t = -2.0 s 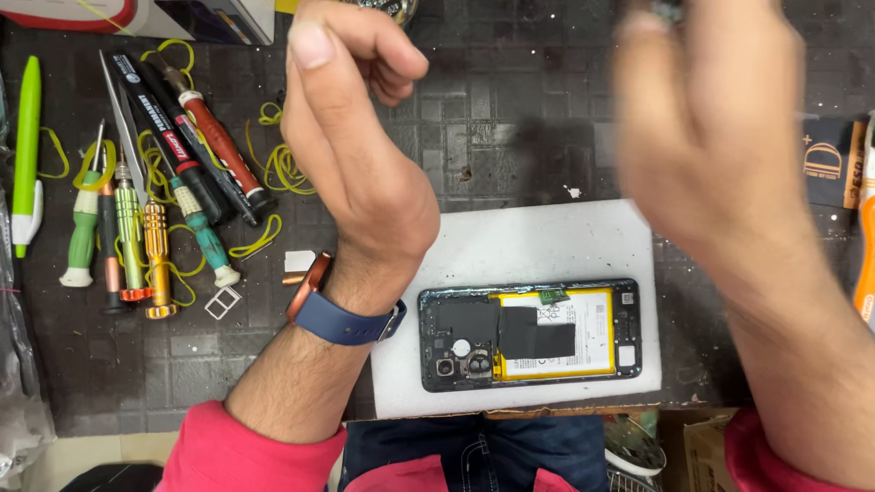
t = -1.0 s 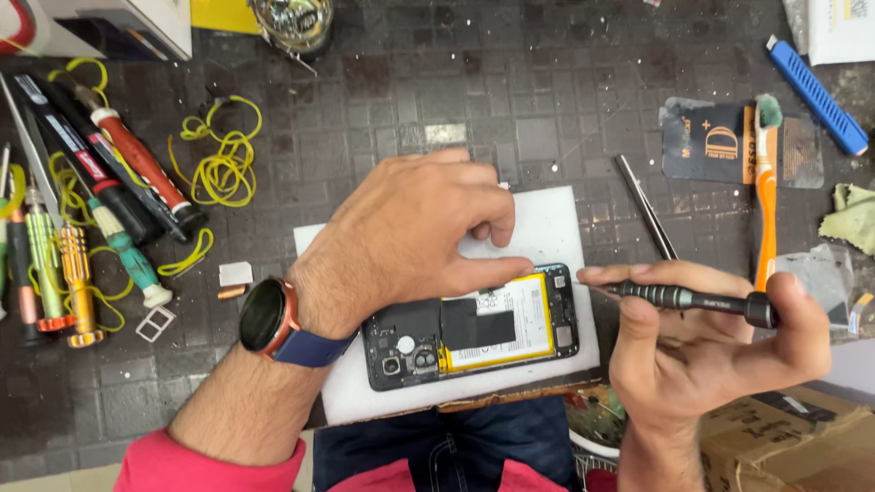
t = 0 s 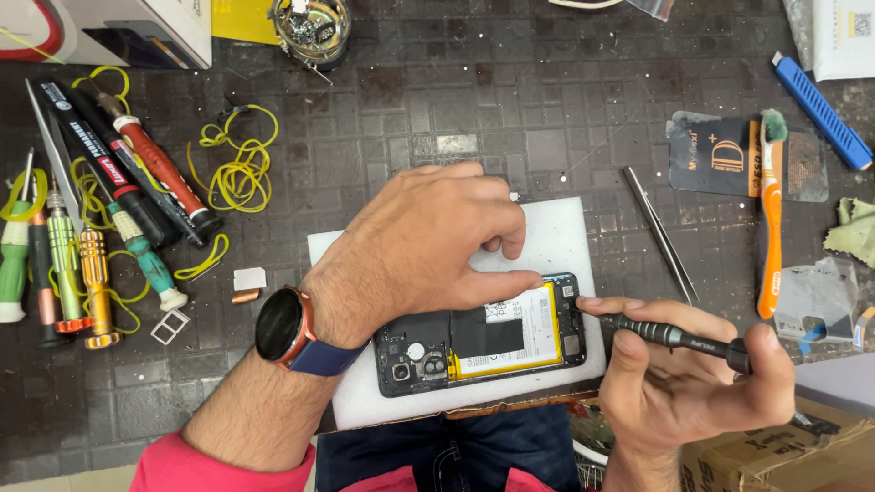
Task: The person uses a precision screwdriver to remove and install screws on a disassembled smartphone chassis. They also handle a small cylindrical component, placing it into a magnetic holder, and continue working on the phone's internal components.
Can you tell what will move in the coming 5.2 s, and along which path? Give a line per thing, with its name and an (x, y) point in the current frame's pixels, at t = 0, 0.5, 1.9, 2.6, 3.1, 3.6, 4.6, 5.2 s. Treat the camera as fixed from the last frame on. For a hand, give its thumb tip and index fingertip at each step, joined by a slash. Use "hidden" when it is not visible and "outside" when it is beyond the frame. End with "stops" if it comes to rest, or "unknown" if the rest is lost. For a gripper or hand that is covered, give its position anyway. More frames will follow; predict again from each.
black precision screwdriver: (677, 339) (647, 340) (677, 343) (672, 356) (654, 352) (688, 359) (665, 371) (669, 388)
right hand: (629, 317)/(738, 335) (620, 331)/(692, 321) (627, 331)/(738, 334) (647, 350)/(735, 345) (621, 360)/(709, 357) (644, 374)/(751, 347) (629, 385)/(724, 364) (632, 392)/(713, 415)

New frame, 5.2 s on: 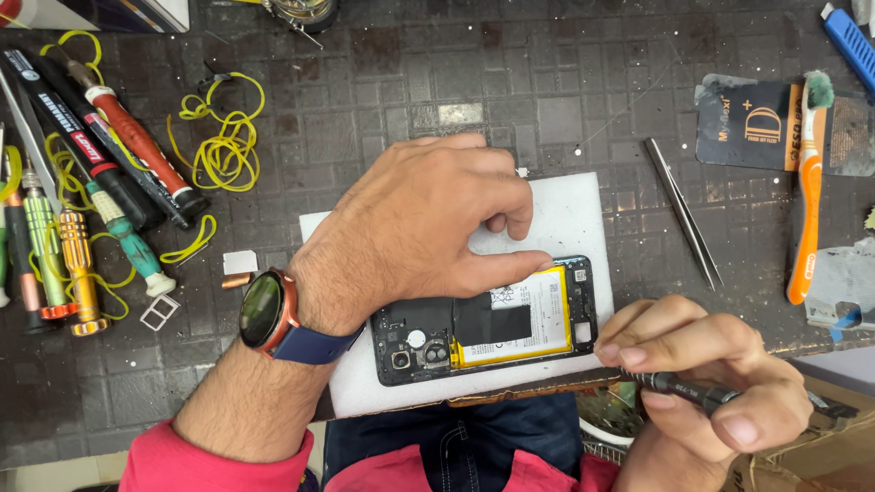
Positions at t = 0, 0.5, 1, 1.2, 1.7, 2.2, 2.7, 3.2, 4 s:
black precision screwdriver: (684, 388) (682, 381) (685, 370) (697, 370) (686, 373) (681, 385) (683, 402) (674, 380) (307, 384)
left hand: (541, 266)/(498, 234) (541, 266)/(498, 234) (541, 264)/(496, 235) (540, 263)/(498, 234) (541, 260)/(500, 234) (544, 260)/(499, 234) (541, 263)/(499, 237) (538, 259)/(495, 234) (536, 233)/(502, 219)
right hand: (642, 388)/(732, 422) (642, 387)/(736, 417) (641, 376)/(746, 386) (645, 380)/(766, 379) (647, 377)/(749, 379) (637, 394)/(749, 404) (750, 441)/(733, 445) (638, 380)/(720, 403) (285, 406)/(310, 294)

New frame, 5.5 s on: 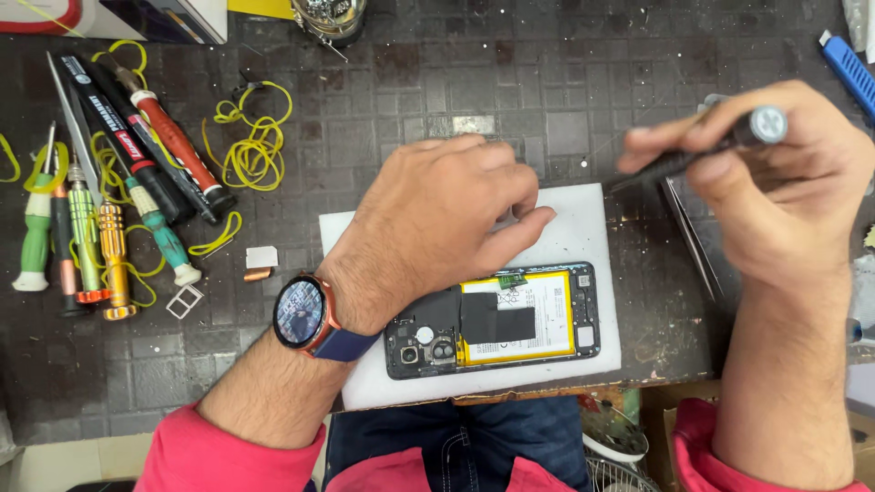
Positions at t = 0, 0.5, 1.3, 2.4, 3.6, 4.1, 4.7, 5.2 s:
black precision screwdriver: (690, 154) (703, 217) (683, 218) (677, 256) (643, 220) (655, 208) (636, 252) (654, 263)
right hand: (703, 149)/(706, 142) (700, 236)/(697, 225) (669, 242)/(629, 220) (637, 295)/(632, 276) (618, 256)/(624, 208) (636, 242)/(637, 154) (626, 276)/(617, 234) (647, 279)/(673, 237)

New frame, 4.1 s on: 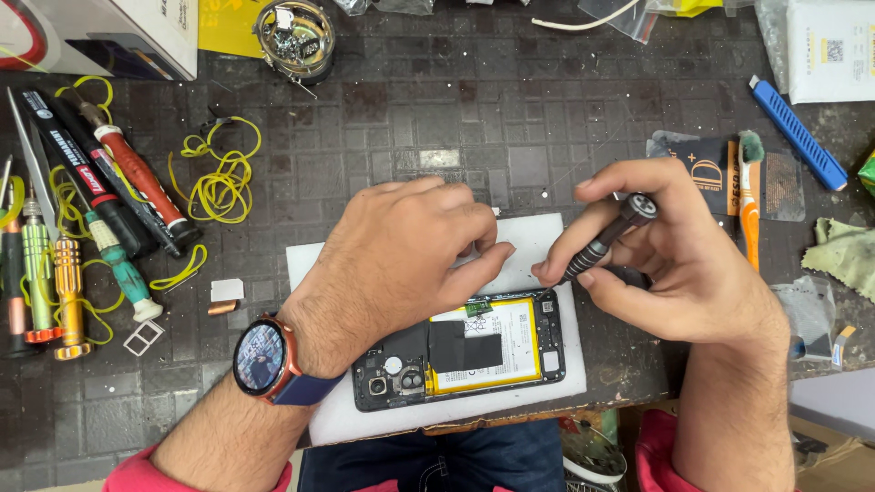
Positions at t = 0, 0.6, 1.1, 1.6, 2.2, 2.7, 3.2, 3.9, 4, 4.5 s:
black precision screwdriver: (607, 239) (591, 282) (607, 293) (597, 292) (597, 281) (597, 283) (596, 288) (597, 286) (598, 285) (617, 317)
right hand: (593, 272)/(587, 190) (585, 305)/(572, 266) (603, 308)/(621, 269) (601, 313)/(633, 272) (596, 311)/(632, 252) (602, 319)/(638, 260) (603, 324)/(632, 262) (603, 321)/(639, 260) (603, 321)/(635, 261) (632, 331)/(639, 305)

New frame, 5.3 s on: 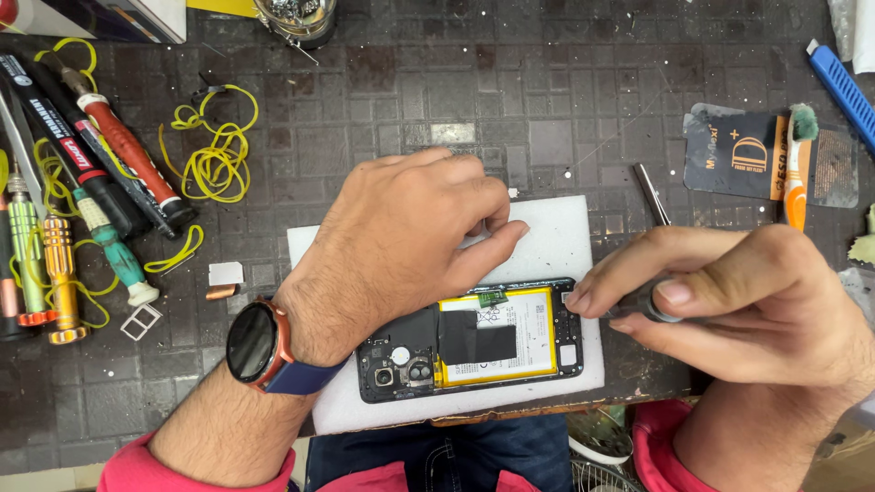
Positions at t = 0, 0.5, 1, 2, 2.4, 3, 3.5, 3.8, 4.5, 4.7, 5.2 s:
black precision screwdriver: (640, 302) (648, 287) (682, 286) (762, 376) (564, 325) (573, 321) (588, 318) (624, 335) (652, 340) (639, 367) (539, 288)
opened smartphone with yellow-edged battery: (469, 340) (469, 340) (469, 340) (469, 340) (469, 340) (469, 340) (489, 342) (514, 344) stops
white foam pad: (447, 314) (447, 314) (447, 314) (447, 314) (447, 314) (447, 314) (462, 315) (477, 318) (495, 319) stops
left hand: (516, 232)/(483, 224) (518, 233)/(484, 225) (520, 232)/(487, 229) (513, 229)/(479, 230) (520, 207)/(480, 203) (506, 198)/(472, 198) (491, 236)/(472, 212) (503, 245)/(517, 221) (523, 244)/(529, 221) (522, 238)/(524, 218) (511, 220)/(500, 207)
right hand: (645, 334)/(649, 300) (651, 315)/(673, 286) (622, 308)/(756, 265) (659, 341)/(826, 378) (530, 420)/(558, 252) (547, 400)/(566, 269) (565, 395)/(590, 277) (590, 394)/(611, 283) (635, 368)/(609, 304) (619, 338)/(577, 314) (511, 317)/(553, 241)

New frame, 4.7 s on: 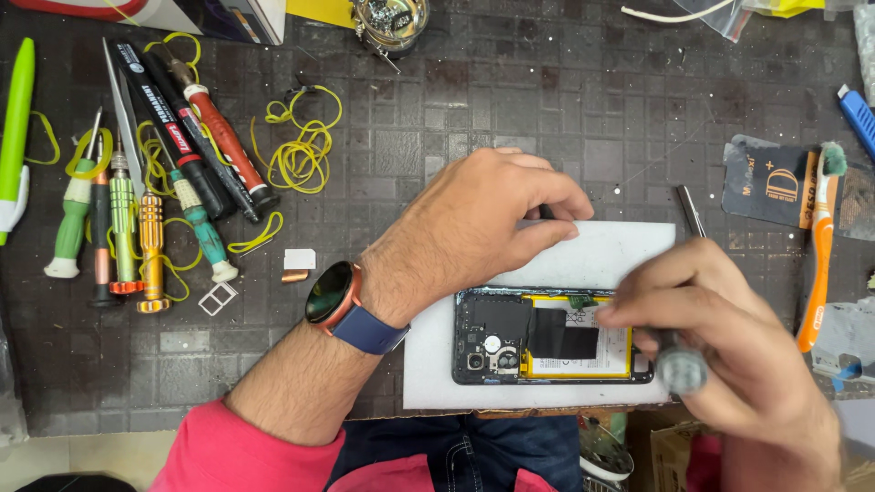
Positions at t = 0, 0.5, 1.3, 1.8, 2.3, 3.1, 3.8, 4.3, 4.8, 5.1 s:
black precision screwdriver: (675, 362) (591, 280) (532, 329) (535, 342) (514, 371) (560, 332) (563, 291) (575, 309) (581, 330) (574, 334)
left hand: (572, 235)/(575, 218) (561, 219)/(552, 206) (562, 212)/(554, 204) (562, 215)/(554, 205) (561, 212)/(550, 205) (559, 212)/(549, 204) (566, 221)/(551, 211) stops
right hand: (655, 336)/(619, 310) (558, 307)/(612, 235) (539, 338)/(549, 314) (533, 369)/(500, 324) (509, 357)/(497, 396) (550, 357)/(540, 276) (551, 306)/(593, 269) (548, 323)/(579, 305) (571, 366)/(579, 340) (576, 364)/(550, 327)

